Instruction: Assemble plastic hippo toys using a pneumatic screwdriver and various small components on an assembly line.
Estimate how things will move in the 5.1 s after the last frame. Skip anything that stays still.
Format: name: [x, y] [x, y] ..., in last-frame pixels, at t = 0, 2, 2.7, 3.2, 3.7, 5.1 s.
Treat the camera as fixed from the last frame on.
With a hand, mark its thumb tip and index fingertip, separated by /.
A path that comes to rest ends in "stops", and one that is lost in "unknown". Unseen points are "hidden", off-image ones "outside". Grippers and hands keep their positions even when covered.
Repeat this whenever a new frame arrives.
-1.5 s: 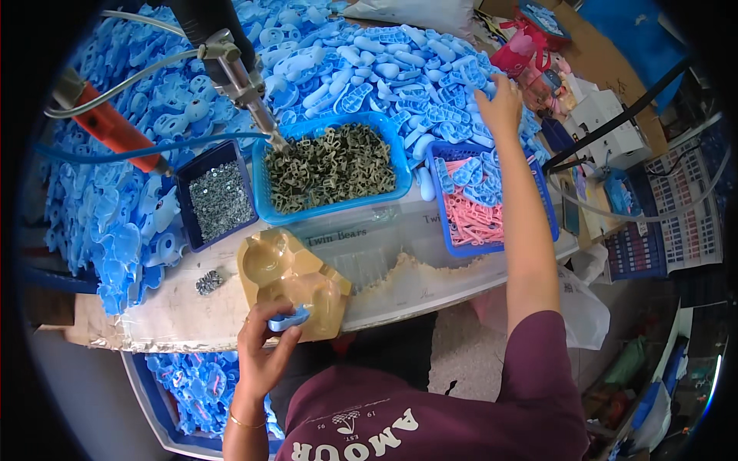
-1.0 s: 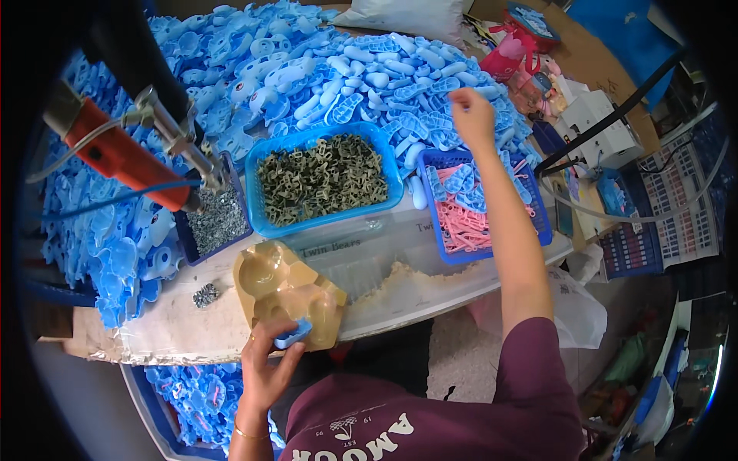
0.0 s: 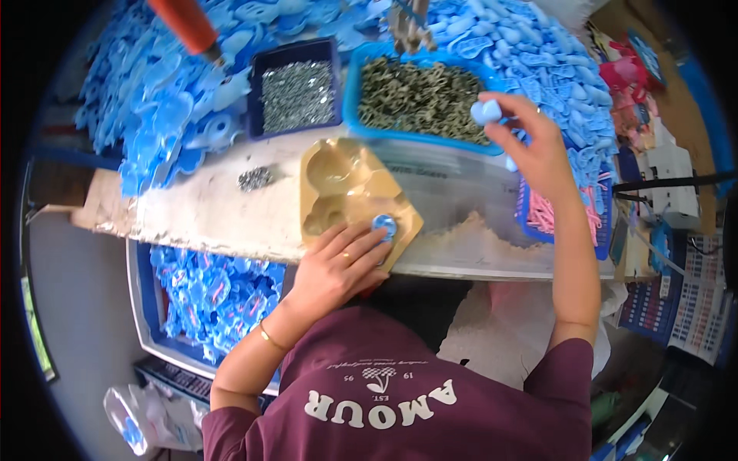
small blue hippo leg: [384, 227] [377, 256] stops
small blue hippo leg: [487, 112] [339, 253] stops
blue hippo body shell: hidden [338, 199] [362, 205] [359, 202] stops
dark olive forked clip: hidden hidden hidden hidden [411, 167] [388, 211]
left hand: [373, 269]/[383, 245] [335, 245]/[312, 174] [378, 246]/[382, 197] [375, 246]/[378, 201] [402, 207]/[403, 166] [378, 204]/[378, 196]
right hand: [493, 124]/[486, 97] [377, 249]/[353, 222] [399, 248]/[397, 206] [451, 99]/[446, 91] [424, 167]/[408, 161] [540, 185]/[525, 167]

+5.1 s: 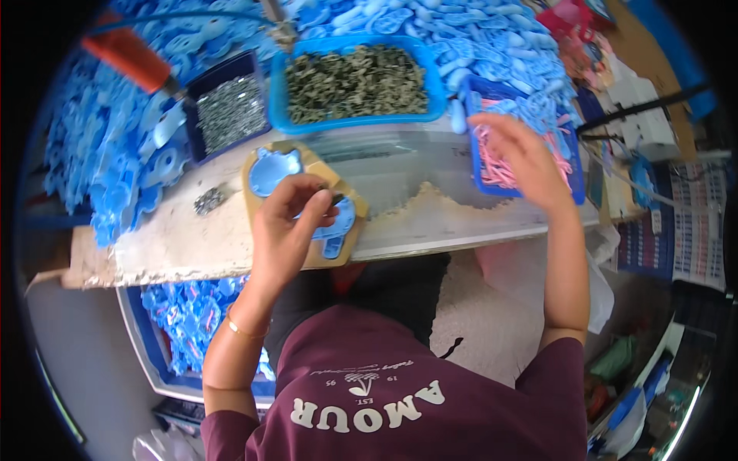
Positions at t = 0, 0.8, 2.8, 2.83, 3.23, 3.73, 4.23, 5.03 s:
blue hippo body shell: [300, 202] [300, 202] [293, 202] [293, 202] [287, 203] [278, 212] [259, 217] [259, 217]
dark olive forked clip: [336, 199] [327, 209] [282, 219] [282, 219] [281, 220] [274, 222] [266, 224] [266, 224]
pink plastic lever: hidden [349, 204] [314, 211] [314, 211] [320, 211] [308, 216] stops
orange electric screwdriver: [129, 58] [129, 58] [129, 58] [129, 58] [129, 58] [129, 58] [196, 51] [233, 50]
left hand: [323, 195]/[324, 187] [325, 192]/[326, 198] [298, 241]/[297, 221] [297, 242]/[298, 221] [298, 242]/[301, 220] [291, 237]/[290, 218] [255, 129]/[250, 116] [243, 125]/[236, 125]
right hand: [491, 139]/[472, 124] [358, 209]/[355, 189] [343, 208]/[341, 206] [344, 209]/[342, 207] [353, 213]/[346, 208] [143, 123]/[156, 56] [160, 78]/[172, 35] [194, 99]/[201, 59]

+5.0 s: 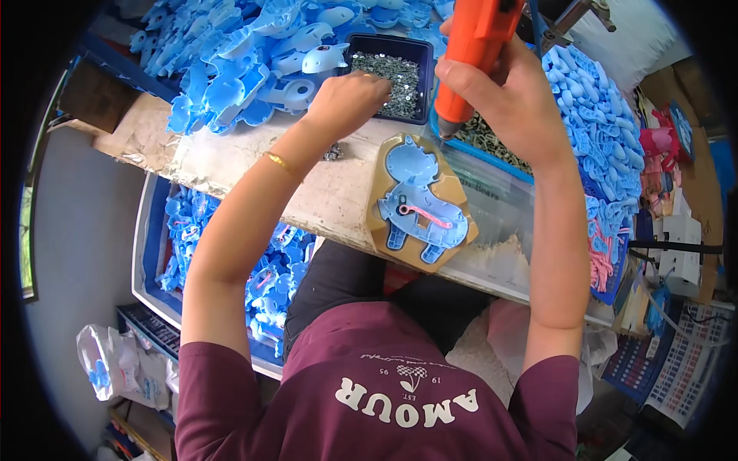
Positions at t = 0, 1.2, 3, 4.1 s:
orange electric screwdriver: [475, 52] [535, 121] [333, 28] [333, 28]
black and silver pneumatic screwdriver: [573, 17] hidden [507, 49] [502, 108]
left hand: [384, 102]/[377, 98] [438, 231]/[439, 205] [397, 241]/[417, 212] [407, 241]/[415, 212]
right hand: [435, 67]/[445, 36] [463, 156]/[463, 127] unknown

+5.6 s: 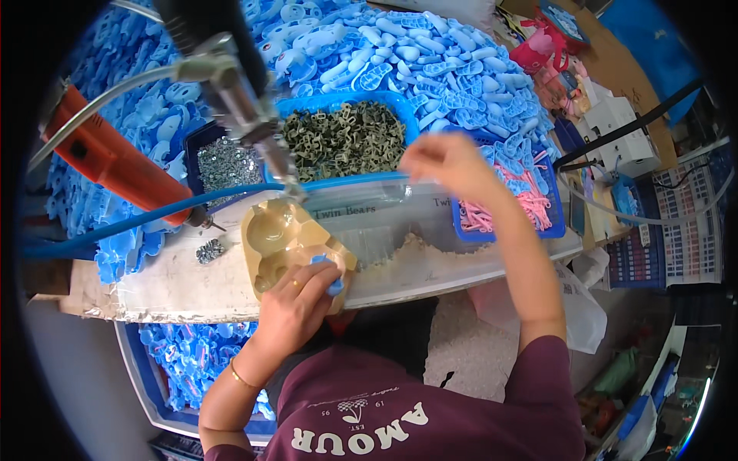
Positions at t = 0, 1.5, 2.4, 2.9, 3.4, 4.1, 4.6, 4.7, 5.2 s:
small blue hippo leg: [329, 275] [329, 296] stops
blue hippo body shell: hidden hidden [224, 269] [289, 253] [302, 254] [300, 252] [300, 253] [301, 251] [308, 255]
dark olive forked clip: hidden hidden hidden hidden hidden hidden [378, 141] [381, 163] [321, 251]
left hand: [329, 291]/[337, 268] [275, 302]/[273, 289] [192, 294]/[182, 290] [296, 303]/[283, 247] [319, 290]/[306, 238] [323, 286]/[316, 245] [324, 284]/[316, 243] [336, 276]/[329, 234] [307, 248]/[310, 241]
right hand: [405, 165]/[406, 167] [292, 271]/[280, 251] [286, 266]/[232, 223] [328, 295]/[302, 232] [345, 285]/[331, 238] [363, 176]/[359, 164] [371, 128]/[372, 129] [377, 148]/[376, 151] [452, 217]/[450, 211]

